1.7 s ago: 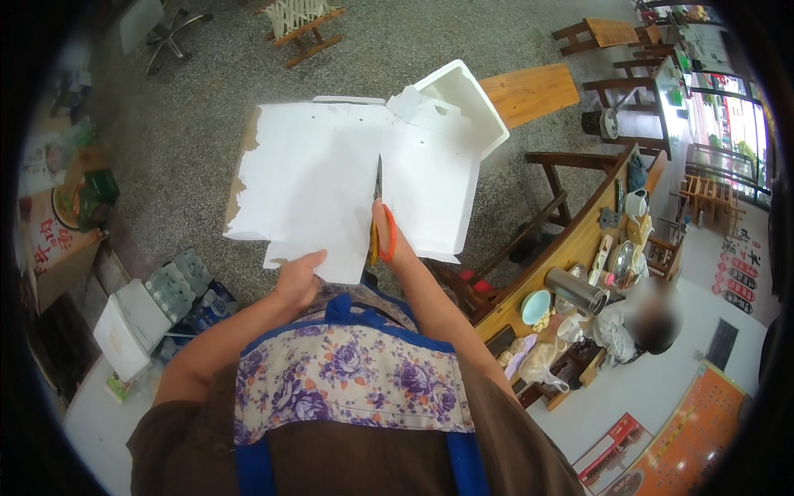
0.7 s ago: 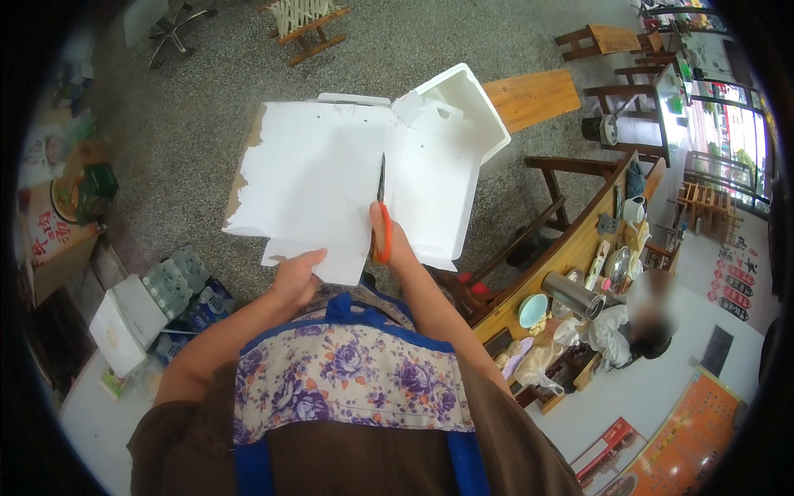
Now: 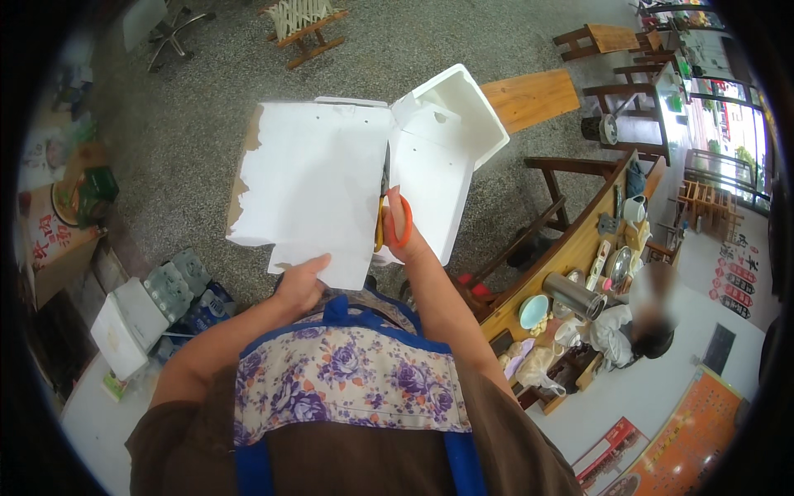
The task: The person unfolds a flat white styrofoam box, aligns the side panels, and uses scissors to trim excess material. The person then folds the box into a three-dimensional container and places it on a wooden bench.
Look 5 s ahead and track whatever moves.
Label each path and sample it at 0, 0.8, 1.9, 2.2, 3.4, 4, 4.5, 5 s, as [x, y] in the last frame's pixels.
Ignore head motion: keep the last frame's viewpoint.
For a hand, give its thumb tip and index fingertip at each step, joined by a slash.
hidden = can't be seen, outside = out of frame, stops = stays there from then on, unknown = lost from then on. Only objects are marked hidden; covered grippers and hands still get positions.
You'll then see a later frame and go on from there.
orange and yellow scissors: [388, 202] [385, 206] [393, 182] [389, 181] [388, 173] [392, 160] [389, 162] [418, 174]
white cardboard sheet with torn brown edge: [313, 184] [313, 188] [312, 182] [312, 184] [312, 183] [309, 179] [310, 177] [288, 172]
white cardboard sheet with handle cutout: [432, 184] [432, 186] [432, 187] [430, 187] [434, 189] [430, 184] [432, 181] [425, 203]
left hand: [328, 256]/[336, 252] [330, 263]/[335, 258] [323, 265]/[335, 266] [320, 266]/[330, 264] [325, 264]/[331, 256] [318, 262]/[330, 260] [317, 261]/[325, 253] [295, 239]/[297, 227]
right hand: [396, 185]/[363, 201] [375, 194]/[374, 227] [393, 165]/[378, 203] [382, 167]/[379, 207] [376, 160]/[378, 203] [390, 143]/[380, 185] [374, 153]/[379, 191] [406, 164]/[397, 187]

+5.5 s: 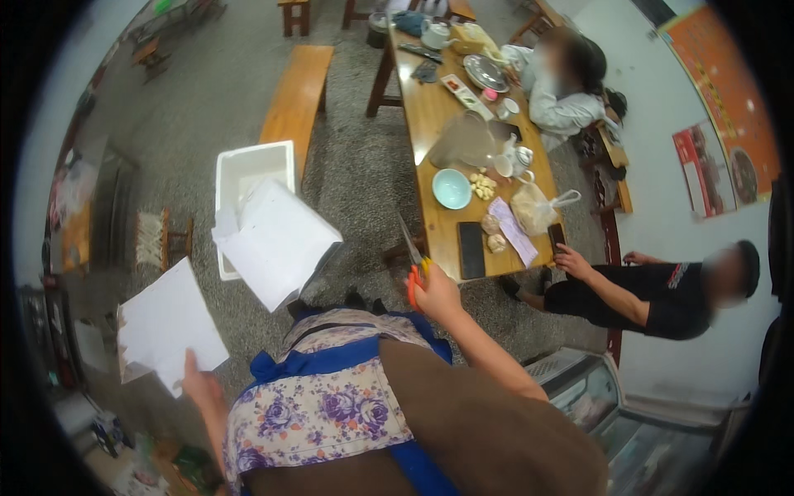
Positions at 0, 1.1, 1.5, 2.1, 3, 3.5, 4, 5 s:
orange and yellow scissors: [416, 263] [445, 251] stops
white cardboard sheet with torn brown edge: [170, 325] [147, 255] [180, 217] [163, 283] [149, 261] [192, 228] [213, 210] [213, 260]
white cardboard sheet with handle cutout: [275, 243] [275, 243] [275, 243] [275, 243] [289, 250] [259, 197] [268, 219] [274, 238]
left hand: [185, 348]/[193, 348] [192, 370]/[173, 334] [223, 340]/[211, 311] [139, 321]/[141, 305] [127, 271]/[112, 243] [178, 227]/[181, 225] [218, 224]/[211, 228] [230, 228]/[217, 237]
right hand: [411, 279]/[425, 270] [404, 252]/[418, 252] [256, 209]/[246, 182] [204, 256]/[203, 232] [322, 223]/[331, 217] [304, 194]/[305, 192] [300, 221]/[308, 222] [297, 247]/[300, 248]

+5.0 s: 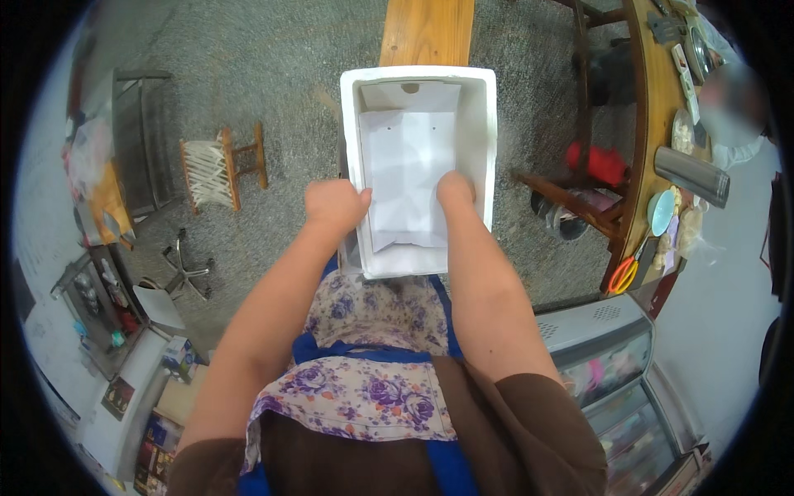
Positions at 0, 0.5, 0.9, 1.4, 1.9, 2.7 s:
white cardboard sheet with handle cutout: [408, 171] [402, 165] [405, 168] [420, 147] stops
right hand: [444, 189]/[445, 188] [426, 199]/[428, 195] [394, 229]/[390, 223] [377, 144]/[376, 119] [373, 137]/[382, 111] [373, 107]/[376, 112]

